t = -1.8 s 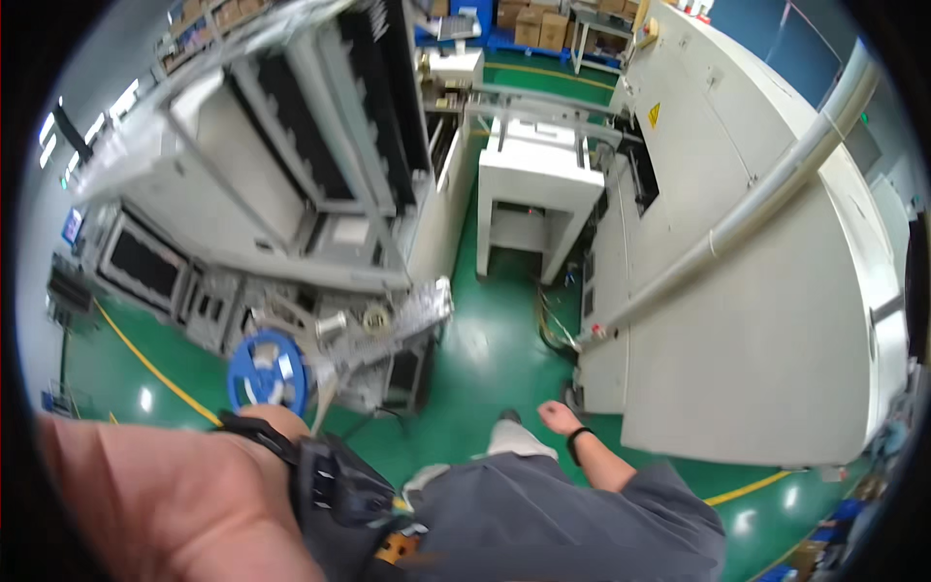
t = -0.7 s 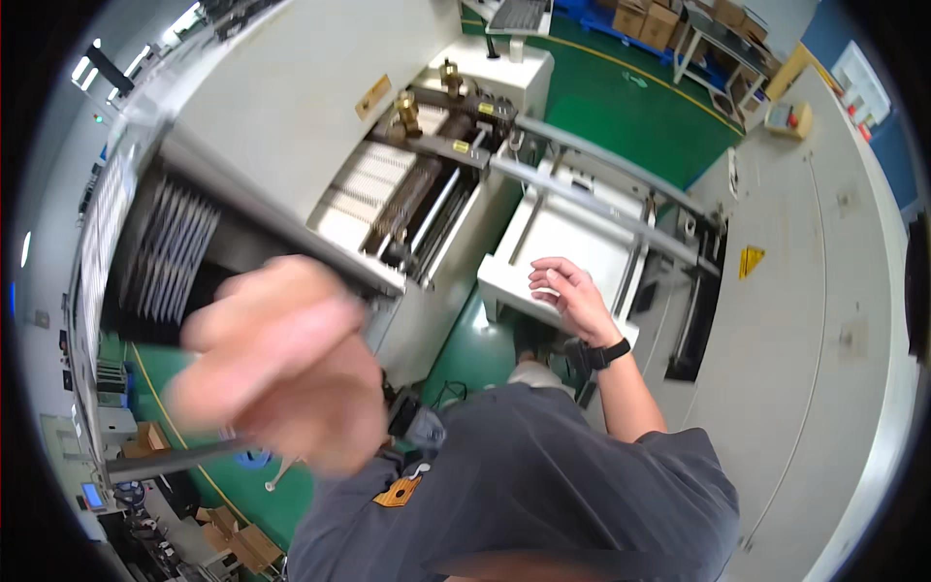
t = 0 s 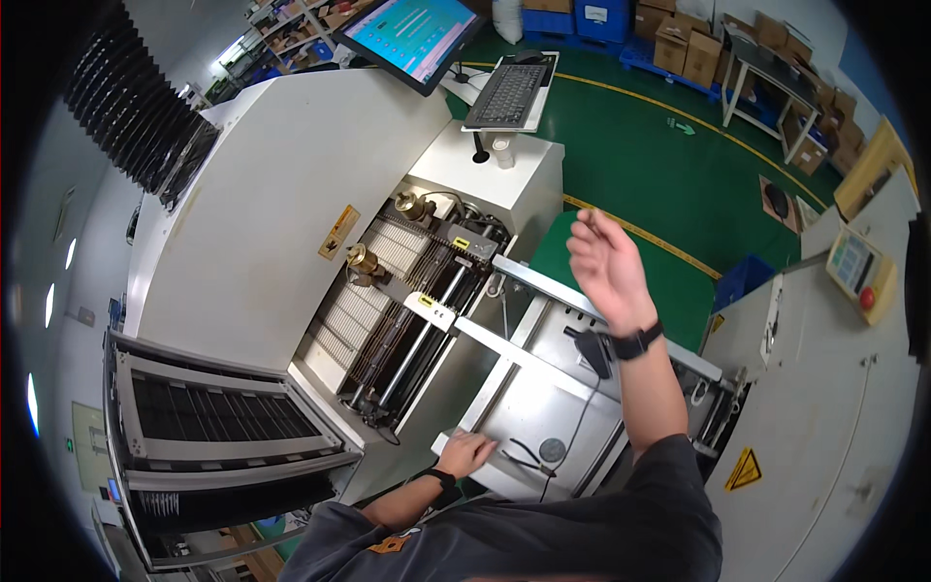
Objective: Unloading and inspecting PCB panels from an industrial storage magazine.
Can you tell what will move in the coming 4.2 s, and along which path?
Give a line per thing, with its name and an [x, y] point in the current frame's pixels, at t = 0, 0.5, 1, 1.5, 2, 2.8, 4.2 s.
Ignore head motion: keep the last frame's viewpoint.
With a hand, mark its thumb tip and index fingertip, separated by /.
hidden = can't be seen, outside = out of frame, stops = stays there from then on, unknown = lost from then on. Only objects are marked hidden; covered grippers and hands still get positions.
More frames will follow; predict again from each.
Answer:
white LED circuit board panel: hidden hidden hidden [122, 498] [122, 498] [122, 498] [124, 530]
left hand: [493, 446]/[484, 448] [488, 454]/[483, 456] [490, 455]/[486, 455] [334, 476]/[350, 471] outside [290, 579]/[299, 579] [289, 562]/[300, 562]
right hand: [600, 213]/[583, 218] [512, 235]/[506, 241] [482, 305]/[474, 315] [374, 475]/[366, 459] outside [145, 538]/[142, 510] outside/[144, 563]

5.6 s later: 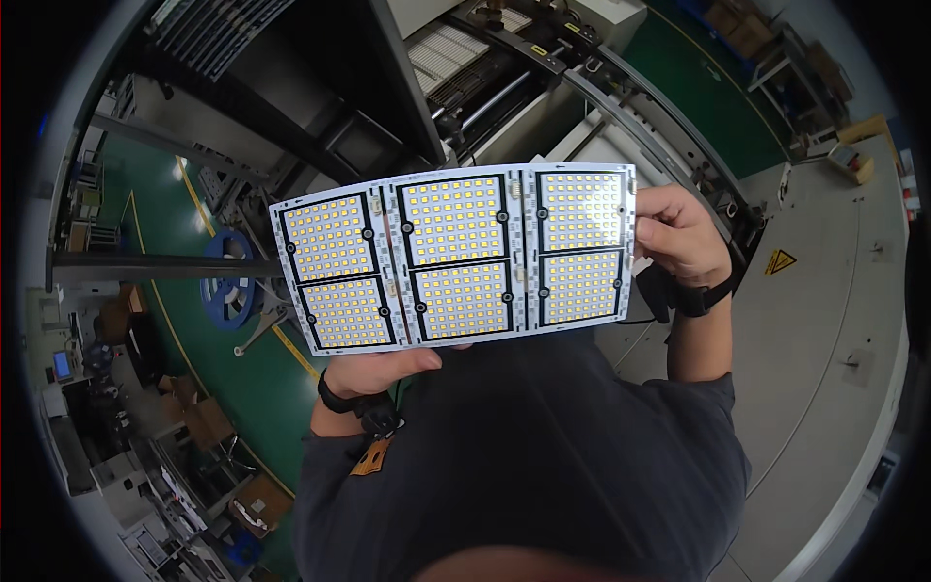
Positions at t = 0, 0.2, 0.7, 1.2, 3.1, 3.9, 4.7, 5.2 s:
white LED circuit board panel: [457, 259] [448, 249] [384, 255] [514, 161] [395, 41] [432, 60] hidden hidden
left hand: [438, 364]/[434, 276] [429, 348]/[424, 263] [348, 364]/[352, 262] [395, 379]/[413, 278] unknown
right hand: [640, 225]/[602, 221] [628, 211]/[589, 210] [612, 229]/[568, 227] [690, 237]/[656, 219] [438, 55]/[431, 52] [463, 60]/[449, 63] [299, 317]/[297, 325] [274, 443]/[276, 438]

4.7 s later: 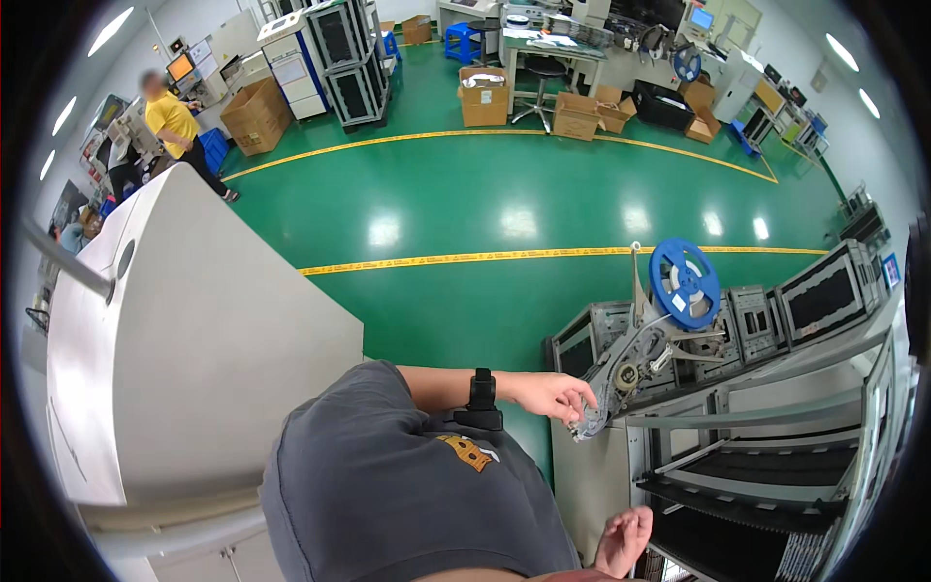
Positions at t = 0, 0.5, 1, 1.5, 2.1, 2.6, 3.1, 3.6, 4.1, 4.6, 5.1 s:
white LED circuit board panel: hidden hidden hidden [795, 551] [795, 551] [793, 547] [792, 550] [784, 562] outside outside [649, 510]
left hand: [575, 419]/[591, 410] [576, 399]/[607, 383] [556, 361]/[561, 361] [536, 370]/[542, 372] [544, 378]/[551, 380] [541, 384]/[548, 386] [550, 396]/[558, 399] [568, 425]/[576, 429] [584, 470]/[590, 478] [628, 565]/[657, 578] [588, 523]/[634, 521]
right hand: [636, 522]/[635, 510] [595, 386]/[591, 368] [614, 437]/[595, 404] outside/[793, 558] [778, 566]/[782, 550] [776, 569]/[778, 559] outside/[765, 574] outside outside outside outside

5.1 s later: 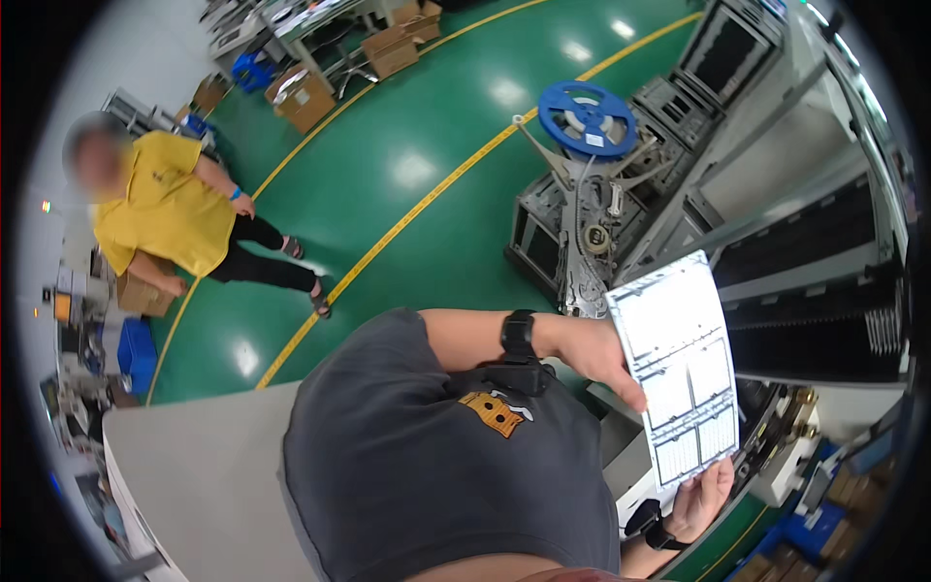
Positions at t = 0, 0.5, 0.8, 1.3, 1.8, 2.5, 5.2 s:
white LED circuit board panel: [681, 375] [635, 345] [657, 362] [647, 357] [643, 358] [643, 362] [762, 336]
left hand: [635, 417]/[679, 386] [578, 396]/[602, 359] [587, 412]/[610, 384] [570, 404]/[602, 377] [576, 397]/[595, 374] [560, 392]/[589, 370] [572, 348]/[616, 316]
right hand: [719, 466]/[712, 449] [711, 405]/[695, 379] [715, 422]/[702, 397] [708, 426]/[698, 398] [704, 422]/[693, 396] [696, 422]/[683, 398] [723, 387]/[727, 381]

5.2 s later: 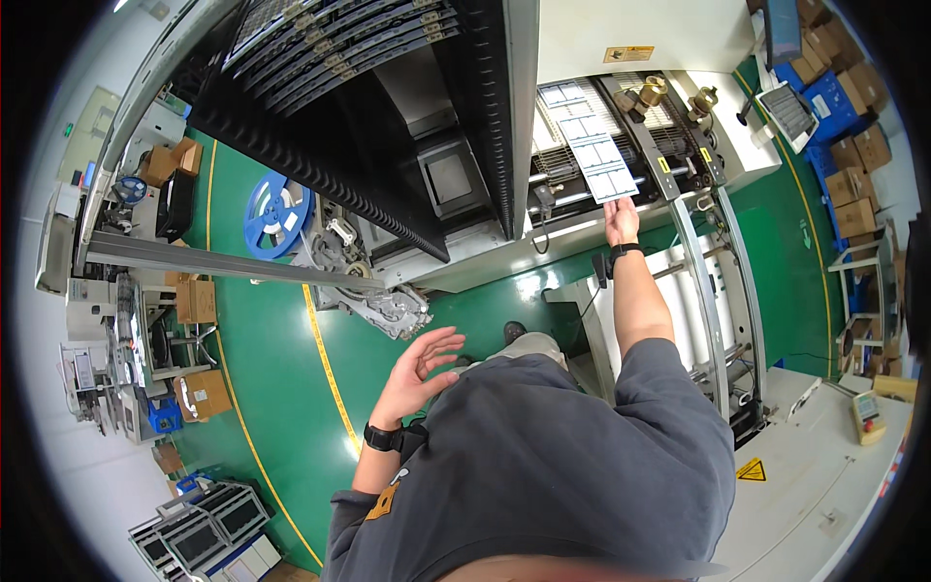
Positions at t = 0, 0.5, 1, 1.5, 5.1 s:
left hand: [458, 378]/[454, 328] [455, 376]/[452, 327] [439, 355]/[438, 319] unknown
right hand: [623, 196]/[620, 186] [638, 195]/[621, 191] [653, 197]/[631, 190] [467, 92]/[438, 83] unknown

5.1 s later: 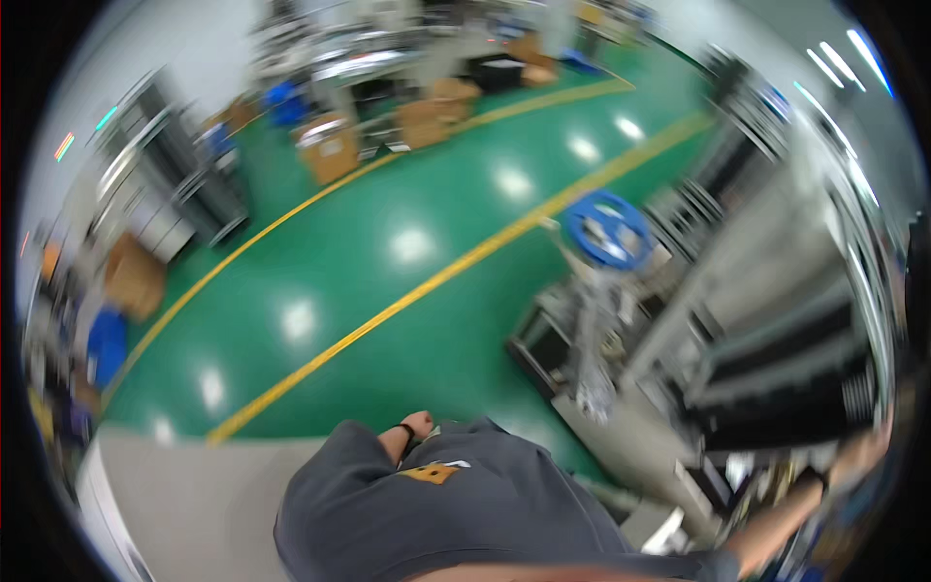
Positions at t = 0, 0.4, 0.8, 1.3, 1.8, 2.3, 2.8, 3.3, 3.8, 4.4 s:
white LED circuit board panel: [850, 396] [850, 396] [850, 396] [850, 396] [846, 403] [842, 410] [838, 430] [833, 465] [793, 499] [738, 512]
left hand: [432, 425]/[431, 425] [446, 407]/[443, 403] [494, 380]/[492, 378] [480, 404]/[483, 402] [493, 397]/[494, 396] [487, 407]/[485, 404] [504, 412]/[505, 412] [570, 443]/[572, 442] [730, 504]/[752, 500] [670, 523]/[715, 502]

